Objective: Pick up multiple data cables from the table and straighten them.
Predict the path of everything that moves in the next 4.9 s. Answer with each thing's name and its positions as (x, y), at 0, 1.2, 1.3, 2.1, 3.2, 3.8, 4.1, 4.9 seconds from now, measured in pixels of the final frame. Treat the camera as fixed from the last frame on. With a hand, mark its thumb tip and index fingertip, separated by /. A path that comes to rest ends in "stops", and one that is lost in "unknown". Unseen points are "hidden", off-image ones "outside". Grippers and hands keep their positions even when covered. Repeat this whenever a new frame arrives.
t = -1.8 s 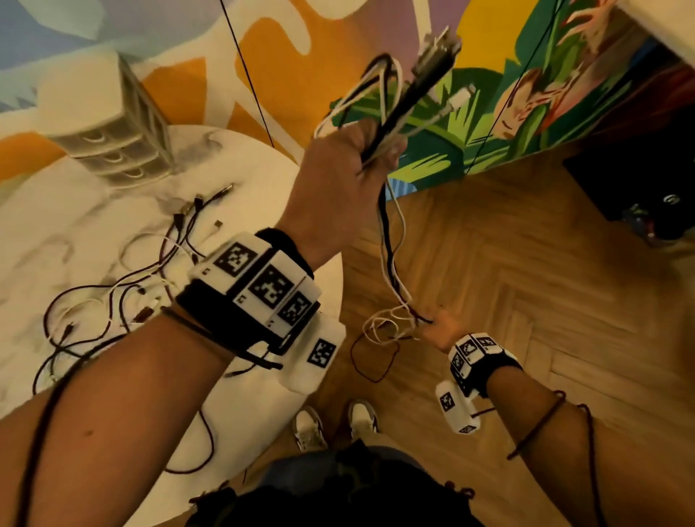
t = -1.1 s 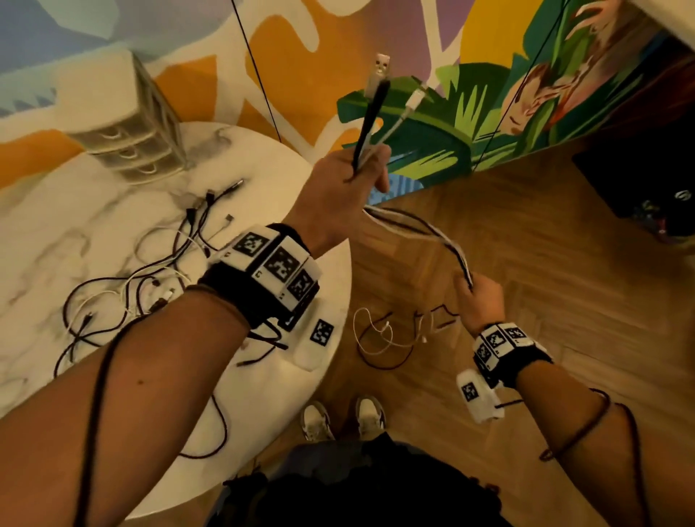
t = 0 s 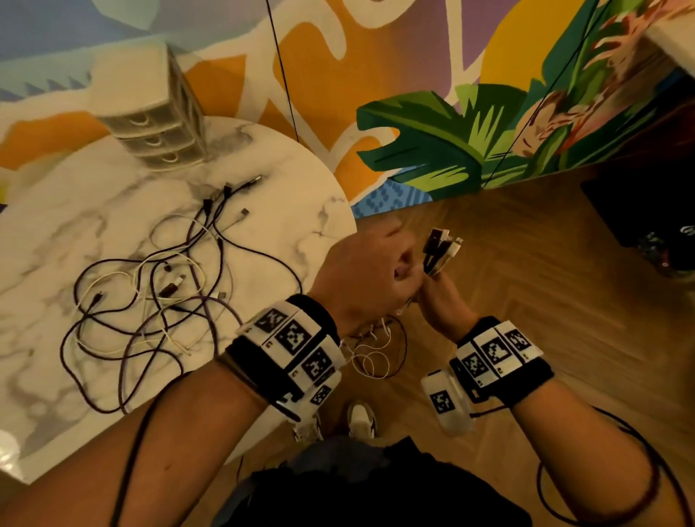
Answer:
bundle of black and white data cables: (426, 272) (340, 315) (338, 315) (338, 286) (325, 222) (224, 257) (191, 269) (235, 230)
dark red data cable: (174, 310) (174, 310) (182, 325) (203, 244) (215, 251) (218, 274) (255, 250) (187, 248)
left hand: (421, 261)/(411, 255) (224, 332)/(242, 311) (238, 328)/(245, 314) (115, 230)/(122, 240) (126, 279)/(130, 286) (173, 292)/(171, 299) (174, 302)/(171, 308) (201, 285)/(196, 256)
right hand: (402, 255)/(381, 266) (325, 298)/(305, 314) (321, 302)/(303, 319) (320, 261)/(321, 286) (303, 193)/(302, 222) (209, 246)/(203, 241) (178, 271)/(192, 289) (191, 220)/(217, 246)

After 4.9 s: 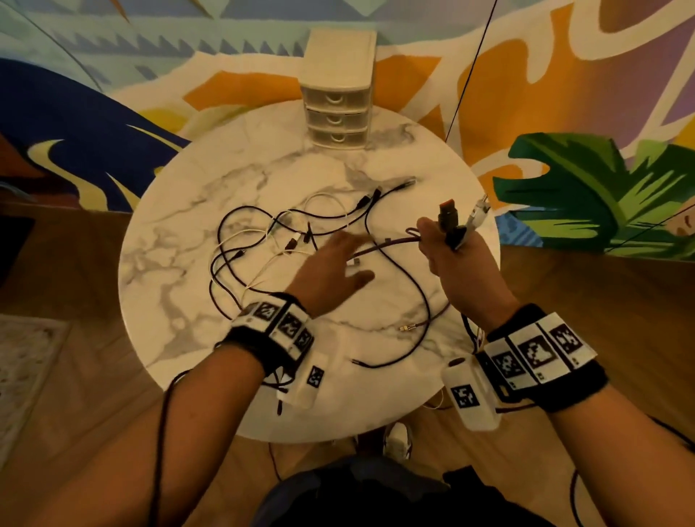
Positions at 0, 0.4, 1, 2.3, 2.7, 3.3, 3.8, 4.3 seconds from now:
bundle of black and white data cables: (456, 241) (522, 238) (427, 244) (502, 301) (504, 306) (480, 367) (544, 317) (569, 302)
dark red data cable: (396, 241) (435, 258) (392, 237) (497, 252) (508, 246) (498, 239) (498, 269) (506, 235)
left hand: (371, 273)/(371, 244) (305, 232)/(305, 242) (300, 261)/(292, 251) (475, 267)/(479, 279) (517, 282)/(530, 286) (562, 311)/(560, 294) (484, 278)/(496, 256) (492, 222)/(474, 234)
right hand: (417, 218)/(429, 250) (501, 213)/(487, 208) (400, 232)/(398, 251) (472, 282)/(457, 300) (469, 288)/(457, 278) (472, 319)/(463, 294) (542, 275)/(507, 305) (558, 257)/(512, 299)

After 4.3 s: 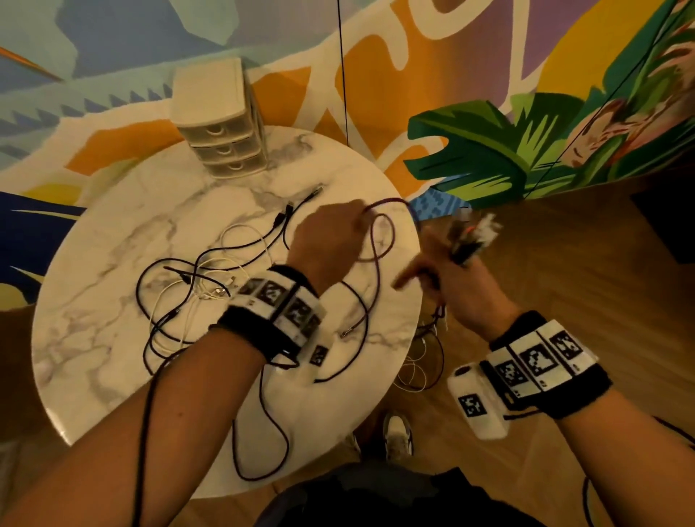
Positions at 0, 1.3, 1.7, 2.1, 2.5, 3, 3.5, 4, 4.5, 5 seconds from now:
bundle of black and white data cables: (451, 266) (651, 295) (625, 319) (605, 326) (610, 269) (522, 234) (550, 263) (553, 180) (509, 142) (562, 226)
dark red data cable: (380, 223) (524, 297) (560, 323) (558, 376) hidden hidden hidden hidden hidden hidden
left hand: (372, 212)/(364, 227) (461, 315)/(445, 323) (572, 314)/(573, 321) (482, 365)/(476, 341) (631, 276)/(631, 294) (628, 201)/(580, 216) (567, 258)/(536, 277) (642, 143)/(626, 156) (616, 84)/(578, 108) (593, 218)/(575, 223)
right hand: (427, 229)/(408, 278) (660, 245)/(614, 269) (629, 267)/(581, 287) (608, 271)/(556, 297) (609, 251)/(551, 260) (497, 312)/(513, 332) (520, 280)/(538, 298) (487, 320)/(499, 334) (501, 316)/(499, 338) (486, 329)/(490, 291)

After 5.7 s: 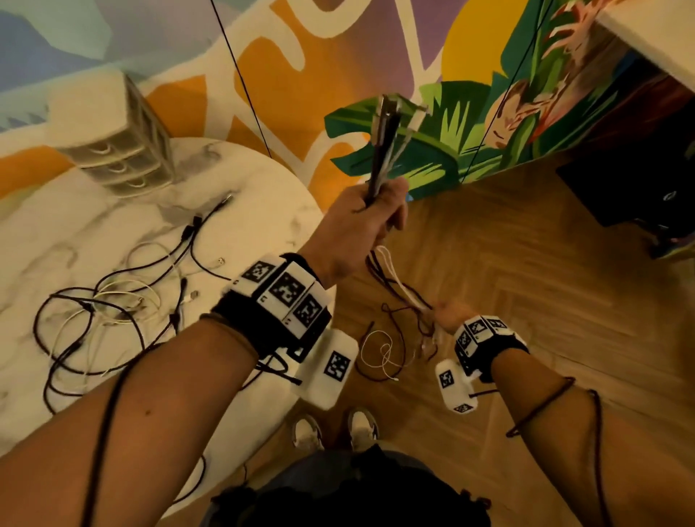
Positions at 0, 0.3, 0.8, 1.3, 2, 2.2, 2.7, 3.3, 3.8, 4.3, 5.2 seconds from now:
bundle of black and white data cables: (377, 223) (406, 246) (387, 267) (344, 357) (309, 330) (285, 326) (277, 322) (280, 316) (327, 279) (242, 302) (390, 254)
long black data cable: (176, 326) (176, 326) (176, 326) (176, 326) (159, 376) (155, 364) (155, 383) (143, 360) (162, 353) (10, 369) (247, 343)
left hand: (400, 179)/(397, 227) (429, 254)/(437, 254) (374, 266)/(367, 269) (356, 283)/(354, 269) (196, 367)/(192, 364) (218, 358)/(219, 361) (232, 310)/(243, 315) (248, 296)/(261, 284) (206, 385)/(204, 396) (201, 312)/(202, 319) (278, 396)/(264, 390)
right hand: (427, 314)/(433, 321) (421, 260)/(390, 233) (366, 239)/(343, 255) (334, 316)/(325, 306) (291, 321)/(277, 349) (260, 315)/(255, 343) (251, 316)/(252, 340) (257, 311)/(253, 328) (338, 230)/(331, 266) (211, 286)/(219, 325) (404, 209)/(386, 234)

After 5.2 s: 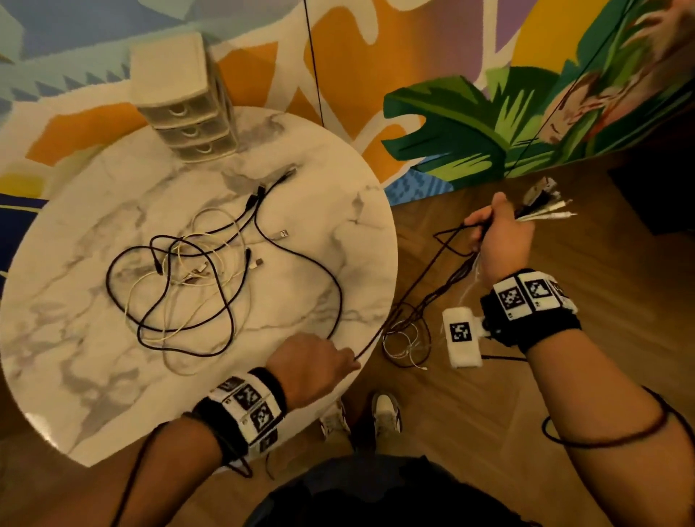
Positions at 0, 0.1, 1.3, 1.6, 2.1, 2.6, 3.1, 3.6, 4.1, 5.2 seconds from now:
bundle of black and white data cables: (483, 239) (487, 245) (618, 286) (617, 280) (594, 251) (518, 205) (515, 228) (557, 217) (505, 168) (509, 217)
long black data cable: (396, 310) (414, 319) (508, 343) hidden hidden hidden hidden hidden hidden hidden
left hand: (352, 369)/(336, 362) (374, 387)/(354, 377) (449, 323)/(441, 325) (519, 336)/(530, 300) (590, 286)/(592, 264) (604, 182)/(559, 212) (578, 206)/(533, 217) (602, 207)/(582, 216) (574, 140)/(556, 158) (538, 204)/(530, 234)
right hand: (502, 194)/(484, 218) (503, 197)/(480, 224) (613, 231)/(607, 278) (612, 226)/(610, 276) (590, 203)/(560, 214) (470, 268)/(493, 292) (487, 277)/(497, 295) (494, 270)/(516, 289) (506, 267)/(496, 268) (519, 205)/(484, 222)

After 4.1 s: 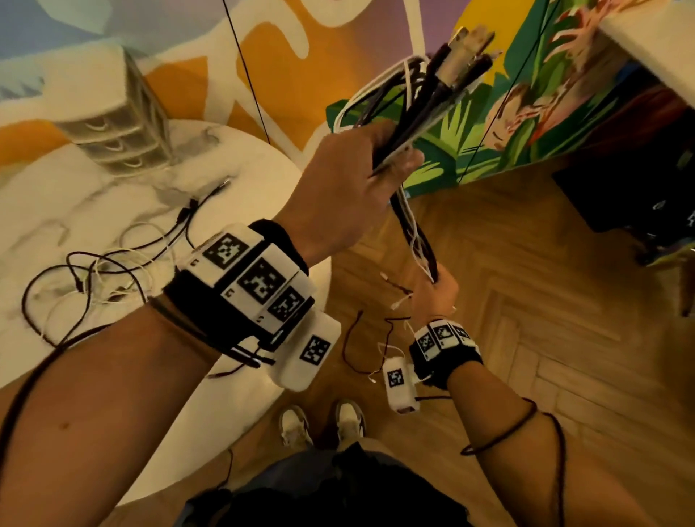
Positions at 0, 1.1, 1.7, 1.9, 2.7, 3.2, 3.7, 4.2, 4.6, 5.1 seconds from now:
bundle of black and white data cables: (393, 174) (403, 220) (379, 249) (344, 263) (321, 302) (301, 326) (309, 313) (280, 264) (280, 268) (285, 272)
short black data cable: (193, 234) (193, 234) (193, 234) (193, 234) (224, 271) (244, 319) (245, 316) (245, 324) (260, 275) (273, 262)
left hand: (416, 147)/(405, 164) (428, 207)/(424, 236) (383, 266)/(389, 257) (353, 280)/(358, 273) (270, 339)/(270, 337) (250, 342)/(248, 339) (210, 278)/(203, 289) (249, 301)/(248, 297) (238, 240)/(248, 250) (274, 247)/(282, 246)
right hand: (422, 268)/(412, 270) (405, 209)/(385, 226) (352, 232)/(330, 249) (332, 236)/(306, 254) (310, 282)/(294, 310) (287, 322)/(275, 345) (297, 301)/(283, 323) (258, 243)/(243, 264) (261, 250)/(257, 272) (269, 271)/(261, 279)

